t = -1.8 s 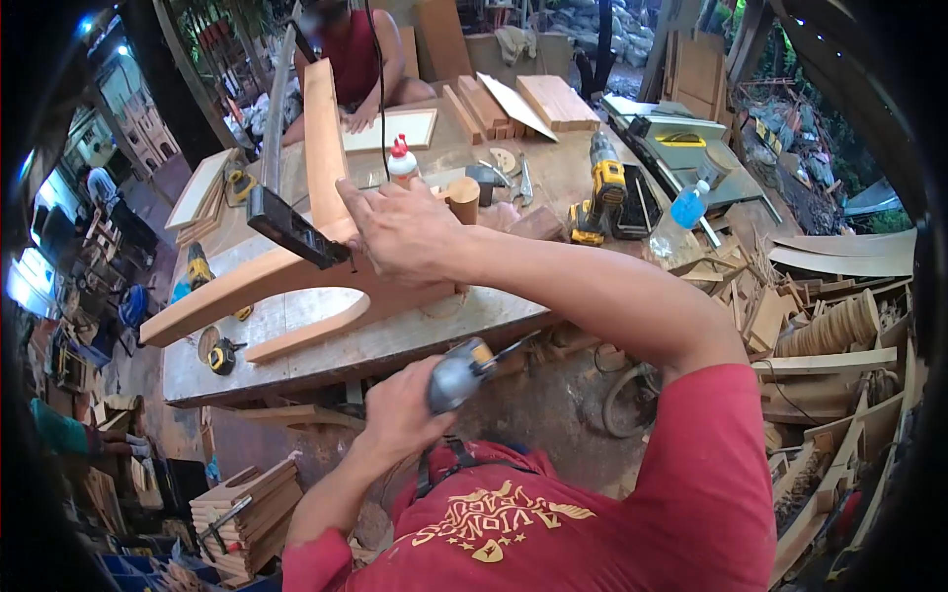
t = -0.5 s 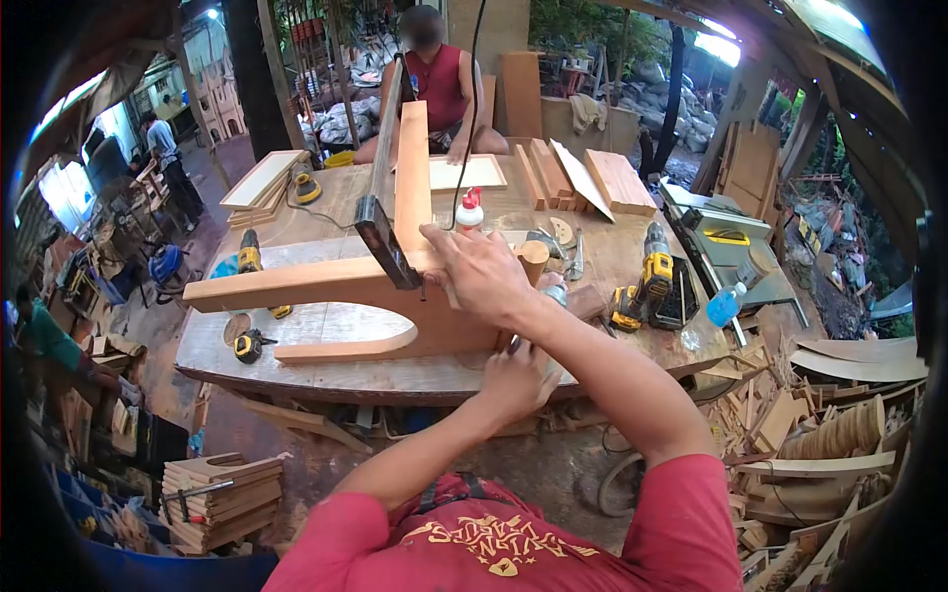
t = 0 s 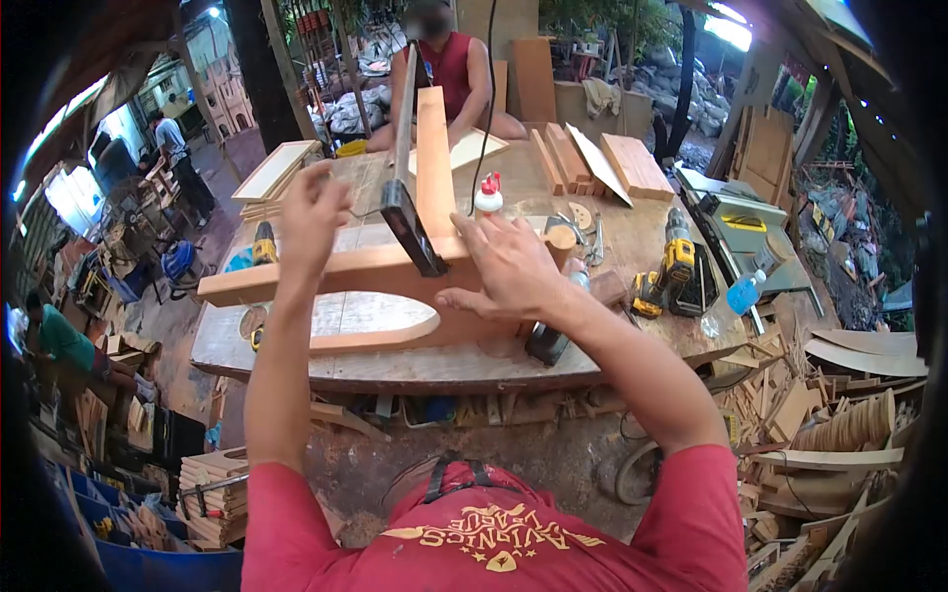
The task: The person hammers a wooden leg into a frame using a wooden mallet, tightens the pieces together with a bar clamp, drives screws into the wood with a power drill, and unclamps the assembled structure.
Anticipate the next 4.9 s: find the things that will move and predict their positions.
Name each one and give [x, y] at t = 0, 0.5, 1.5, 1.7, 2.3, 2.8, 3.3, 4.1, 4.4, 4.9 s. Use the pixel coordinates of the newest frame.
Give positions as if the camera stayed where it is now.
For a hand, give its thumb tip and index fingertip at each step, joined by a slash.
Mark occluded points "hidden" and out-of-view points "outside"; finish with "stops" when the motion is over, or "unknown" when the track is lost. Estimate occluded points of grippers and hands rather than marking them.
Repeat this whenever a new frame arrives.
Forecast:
grey cordless impact driver: [566, 300] [566, 300] [578, 314] [592, 362] [479, 460] [474, 452] [475, 445] [468, 446] [466, 446] [474, 442]
U-shaped wooden frame with leg: [438, 281] [437, 277] [470, 292] stops
steel bar clamp with blue handle: [403, 126] [405, 134] [405, 147] [405, 149] [394, 145] [399, 151] stops
left hand: [341, 175]/[336, 167] [462, 161]/[440, 173] [461, 173]/[430, 173] [460, 175]/[433, 176] [454, 175]/[431, 180] [452, 179]/[435, 163] [459, 183]/[438, 165] [455, 176]/[436, 173] stops
right hand: [446, 294]/[463, 215] [445, 306]/[460, 229] [556, 321]/[574, 323] [565, 355]/[591, 353] [454, 464]/[486, 422] [453, 446]/[484, 412] [452, 445]/[487, 408] [446, 449]/[487, 409] [446, 445]/[483, 408] [444, 454]/[484, 406]

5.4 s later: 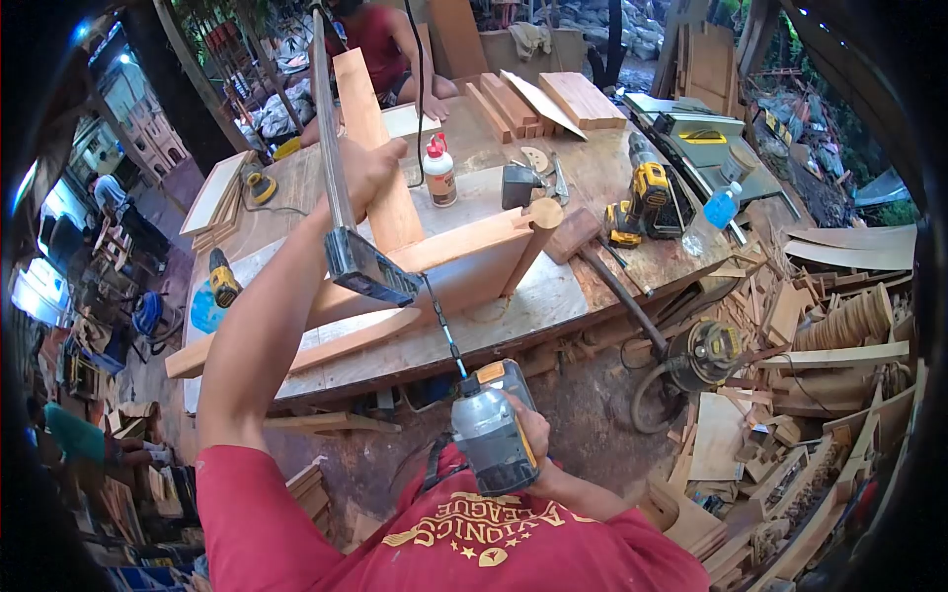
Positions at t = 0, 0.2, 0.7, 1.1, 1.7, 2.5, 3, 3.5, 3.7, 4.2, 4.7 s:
grey cordless impact driver: [492, 432] [491, 434] [489, 423] [481, 409] [479, 405] [477, 405] [541, 428] [603, 301] [574, 263] [553, 234] [558, 232]
U-shaped wooden frame with leg: [444, 271] [444, 271] [441, 270] [441, 269] [442, 277] [438, 276] [439, 279] [469, 322] [482, 325] [478, 357] [422, 329]
steel bar clamp with blue handle: [329, 148] [329, 150] [332, 154] [331, 152] [332, 166] [325, 175] [307, 162] [302, 218] [294, 212] [283, 267] [352, 253]
left hand: [402, 145]/[384, 147] [401, 145]/[382, 149] [403, 148]/[386, 150] [401, 147]/[387, 148] [403, 151]/[384, 150] [400, 154]/[383, 149] [403, 155]/[388, 152] [413, 202]/[372, 165] [429, 239]/[367, 180] [447, 318]/[372, 246] [445, 331]/[367, 285]
right hand: [462, 446]/[491, 388] [459, 446]/[488, 387] [461, 437]/[486, 376] [455, 419]/[476, 366] [459, 406]/[481, 355] [472, 399]/[483, 349] [522, 426]/[531, 390] [578, 314]/[586, 302] [556, 275]/[567, 265] [552, 249]/[563, 243] [542, 242]/[549, 231]

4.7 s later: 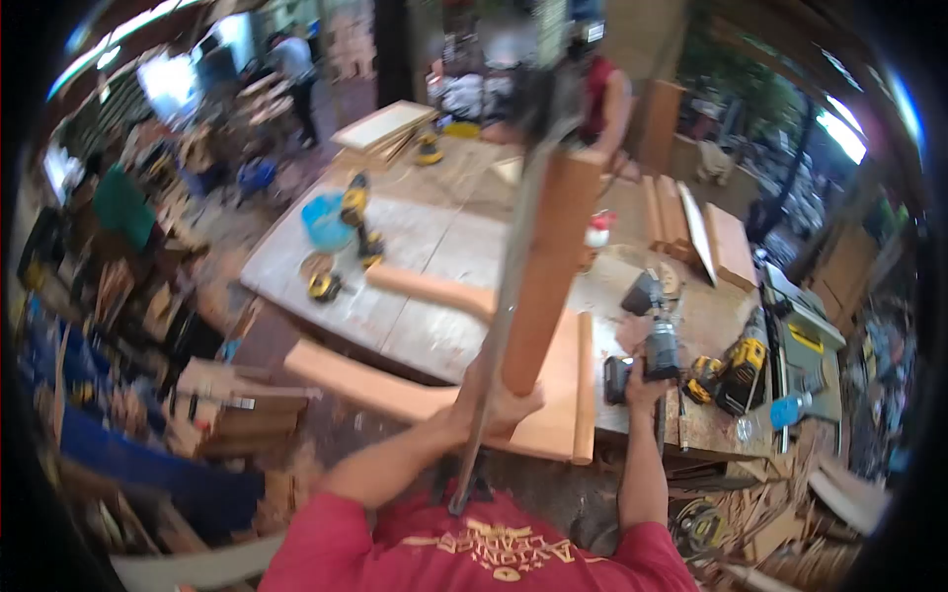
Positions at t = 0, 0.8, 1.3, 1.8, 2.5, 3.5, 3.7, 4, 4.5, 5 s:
U-shaped wooden frame with leg: [526, 370] [526, 338] [522, 333] [535, 356] [559, 367] [550, 356] [545, 358] [570, 375] [566, 379] [556, 345]
steel bar clamp with blue handle: [511, 274] [398, 291] [394, 297] [583, 291] [629, 466] [556, 425] [499, 381] [483, 358] [513, 412] [484, 395]
left hand: [541, 383]/[507, 307] [569, 395]/[549, 367] [563, 395]/[531, 356] [578, 391]/[559, 349] [429, 411]/[437, 373] [371, 240]/[360, 235] [363, 242]/[352, 235] [377, 393]/[394, 341] [376, 375]/[393, 349] [461, 417]/[488, 321]
right hand: [637, 356]/[648, 349] [631, 361]/[636, 361] [632, 370]/[661, 365] [727, 340]/[740, 308] [592, 49]/[623, 100] [717, 106]/[718, 137] [623, 56]/[653, 115] [673, 83]/[685, 124] [635, 70]/[651, 126] [627, 38]/[641, 66]

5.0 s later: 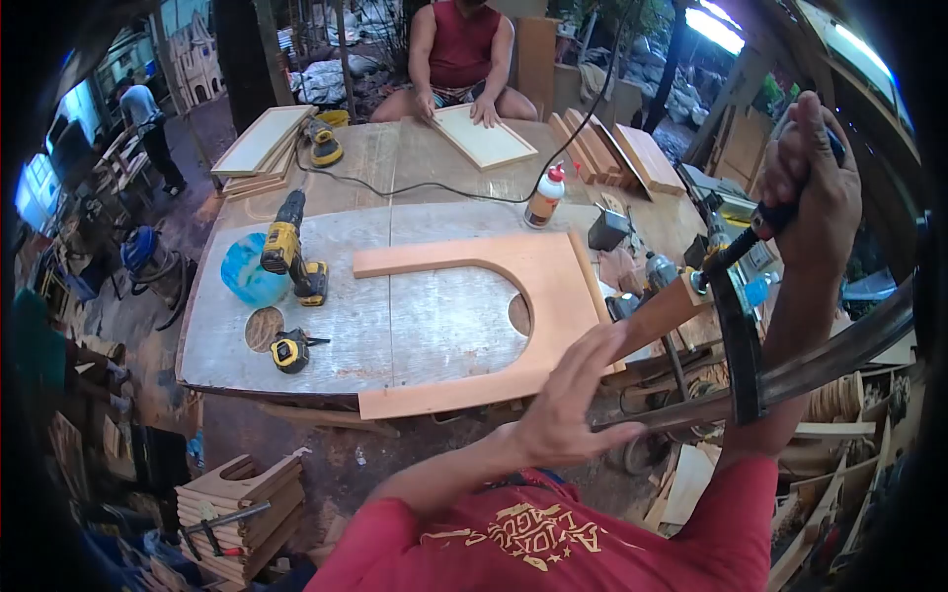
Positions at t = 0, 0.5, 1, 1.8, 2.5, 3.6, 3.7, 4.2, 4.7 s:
steel bar clamp with blue handle: [718, 404] [808, 347] [787, 321] [781, 315] [751, 331] [619, 313] [625, 295] [467, 448] [191, 452]
left hand: [636, 430]/[620, 334] [771, 387]/[815, 315] [766, 390]/[804, 321] [770, 388]/[808, 322] [704, 420]/[693, 377] [733, 429]/[702, 384] [744, 410]/[714, 375] [626, 540]/[627, 474] [175, 446]/[205, 444]
right hand: [809, 103]/[789, 109] [801, 109]/[793, 106] [837, 133]/[809, 98] [853, 140]/[813, 103] [845, 134]/[784, 76] [804, 251]/[774, 180] [793, 252]/[759, 188] [727, 253]/[720, 230] [720, 321]/[725, 311]

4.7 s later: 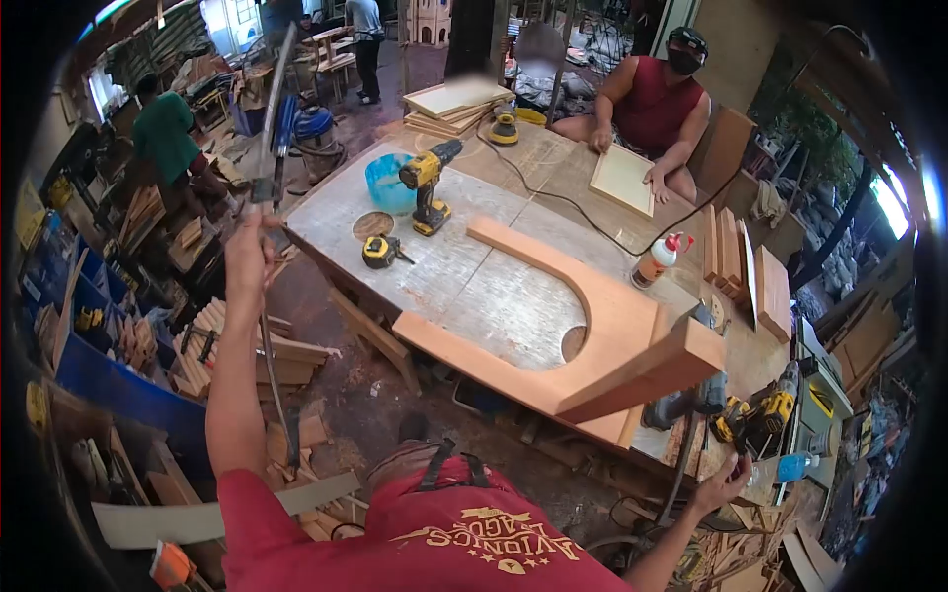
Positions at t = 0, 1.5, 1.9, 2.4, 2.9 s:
U-shaped wooden frame with leg: [607, 343] [607, 343] [595, 366] [586, 351] [581, 354]
steel bar clamp with blue handle: [259, 222] [336, 216] [335, 224] stops
left hand: [254, 207]/[273, 225] [333, 170]/[330, 169] [451, 359]/[465, 319] [565, 419]/[572, 408] [514, 392]/[539, 370]
right hand: [736, 459]/[747, 454] [503, 498]/[526, 506] [551, 478]/[583, 473] [574, 487]/[601, 473] [597, 464]/[629, 446]

